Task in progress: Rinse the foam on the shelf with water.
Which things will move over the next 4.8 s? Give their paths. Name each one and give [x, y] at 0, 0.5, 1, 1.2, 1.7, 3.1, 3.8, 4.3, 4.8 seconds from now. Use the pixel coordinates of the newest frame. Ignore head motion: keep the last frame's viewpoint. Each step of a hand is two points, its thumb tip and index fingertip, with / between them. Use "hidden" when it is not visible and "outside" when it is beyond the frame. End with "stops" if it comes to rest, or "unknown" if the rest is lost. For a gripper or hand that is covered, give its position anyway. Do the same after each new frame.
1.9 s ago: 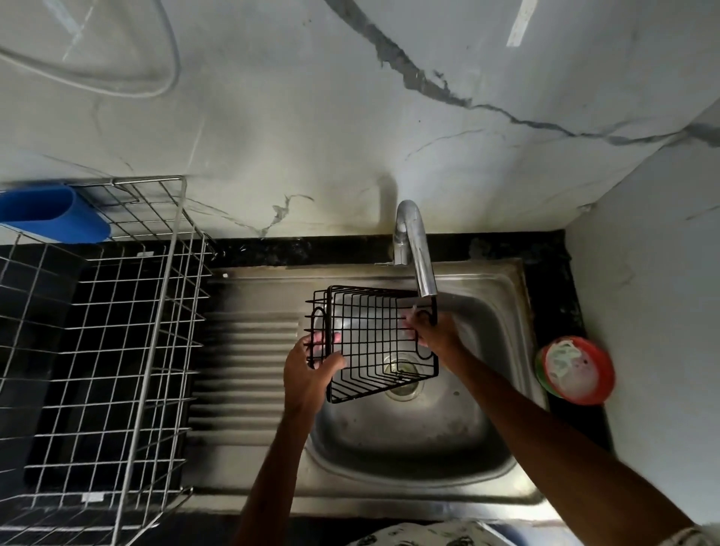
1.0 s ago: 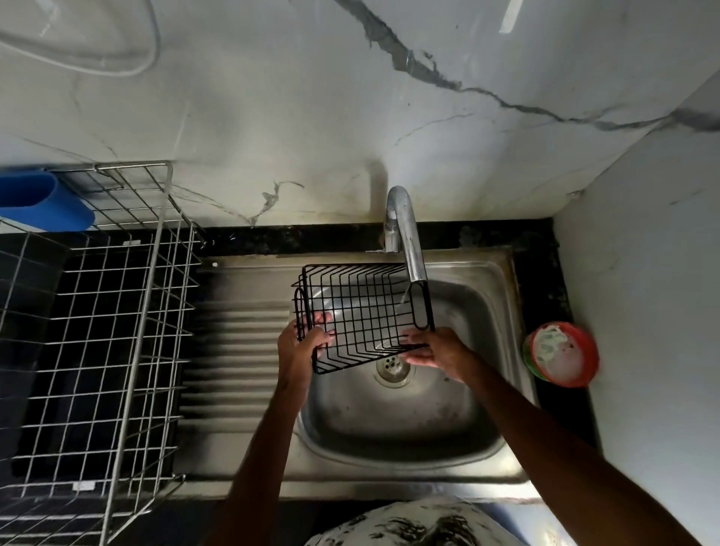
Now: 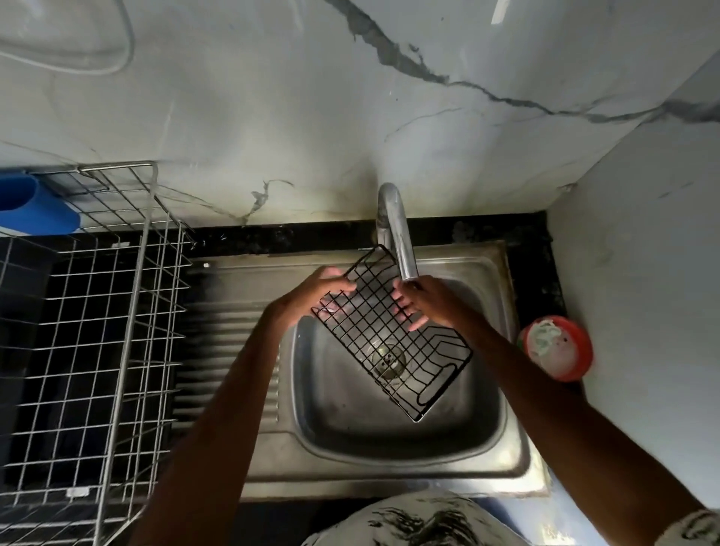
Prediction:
black wire shelf basket: [391, 333] [407, 336] [421, 341] [420, 338] [407, 326] [405, 320] stops
left hand: [357, 285]/[351, 276] [364, 321]/[373, 316] [381, 313]/[392, 318] [378, 306]/[390, 316] [369, 295]/[377, 299] [365, 290]/[373, 281] [370, 285]/[378, 274] [369, 282]/[369, 270] [369, 289]/[374, 275]
right hand: [397, 285]/[395, 297] [423, 289]/[425, 309] [394, 324]/[414, 290] [378, 339]/[378, 303] [390, 307]/[404, 278] [412, 270]/[382, 287] [403, 284]/[382, 301] [393, 343]/[386, 346] [401, 269]/[384, 269]

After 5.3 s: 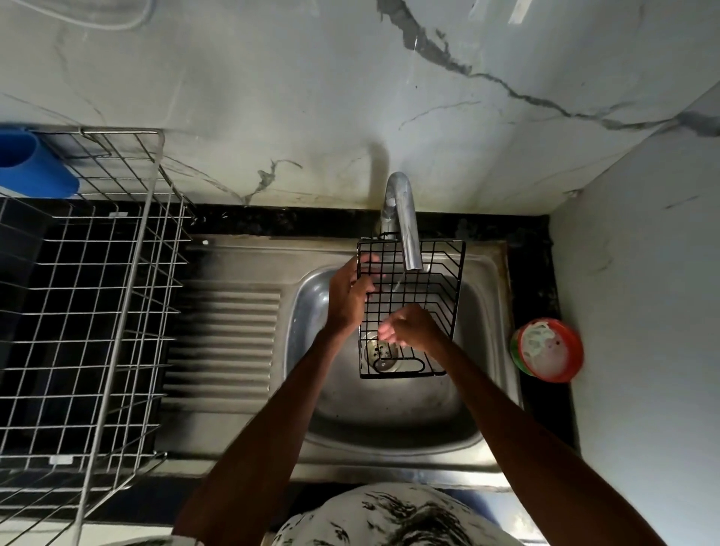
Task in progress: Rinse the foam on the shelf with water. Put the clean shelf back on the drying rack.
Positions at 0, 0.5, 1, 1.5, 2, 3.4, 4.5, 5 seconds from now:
black wire shelf basket: [409, 306] [406, 305] [393, 316] [370, 332] [361, 335] [355, 330] [362, 353] [364, 377]
left hand: [372, 270]/[376, 260] [370, 268]/[372, 254] [371, 279]/[365, 266] [370, 302]/[347, 282] [367, 318]/[331, 287] [354, 315]/[320, 290] [371, 332]/[329, 301] [394, 344]/[347, 366]
right hand: [390, 322]/[382, 329] [387, 323]/[379, 325] [396, 275]/[395, 275] [418, 292]/[407, 282] [425, 251]/[421, 249] [391, 234]/[385, 234] [421, 266]/[418, 258] [360, 387]/[359, 364]

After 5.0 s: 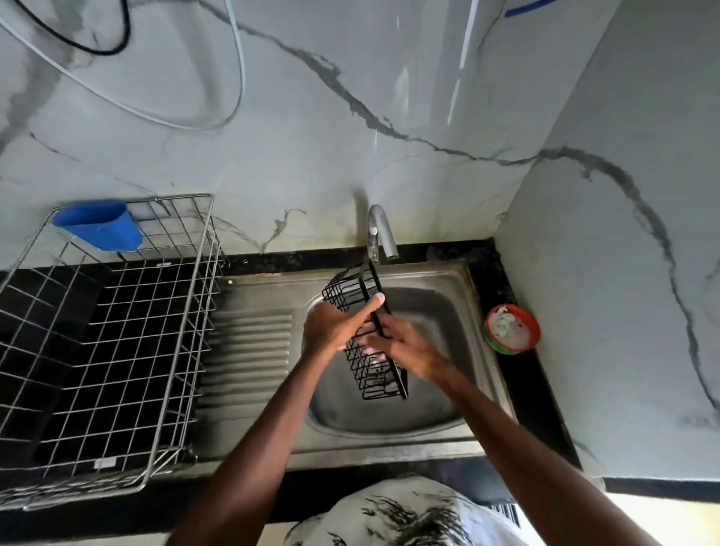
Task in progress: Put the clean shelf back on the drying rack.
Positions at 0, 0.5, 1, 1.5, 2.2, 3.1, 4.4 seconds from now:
black wire shelf basket: [366, 332] [370, 339] [359, 326] [354, 273] [343, 299] [334, 329] [46, 288]
left hand: [382, 291]/[352, 329] [364, 309]/[356, 321] [363, 308]/[361, 308] [335, 310]/[326, 256] [316, 331]/[308, 295] [317, 315]/[296, 315] [14, 290]/[14, 283]
right hand: [364, 343]/[361, 328] [362, 356]/[403, 294] [347, 339]/[408, 291] [357, 289]/[424, 234] [348, 325]/[413, 268] [345, 300]/[388, 282] [21, 269]/[124, 250]

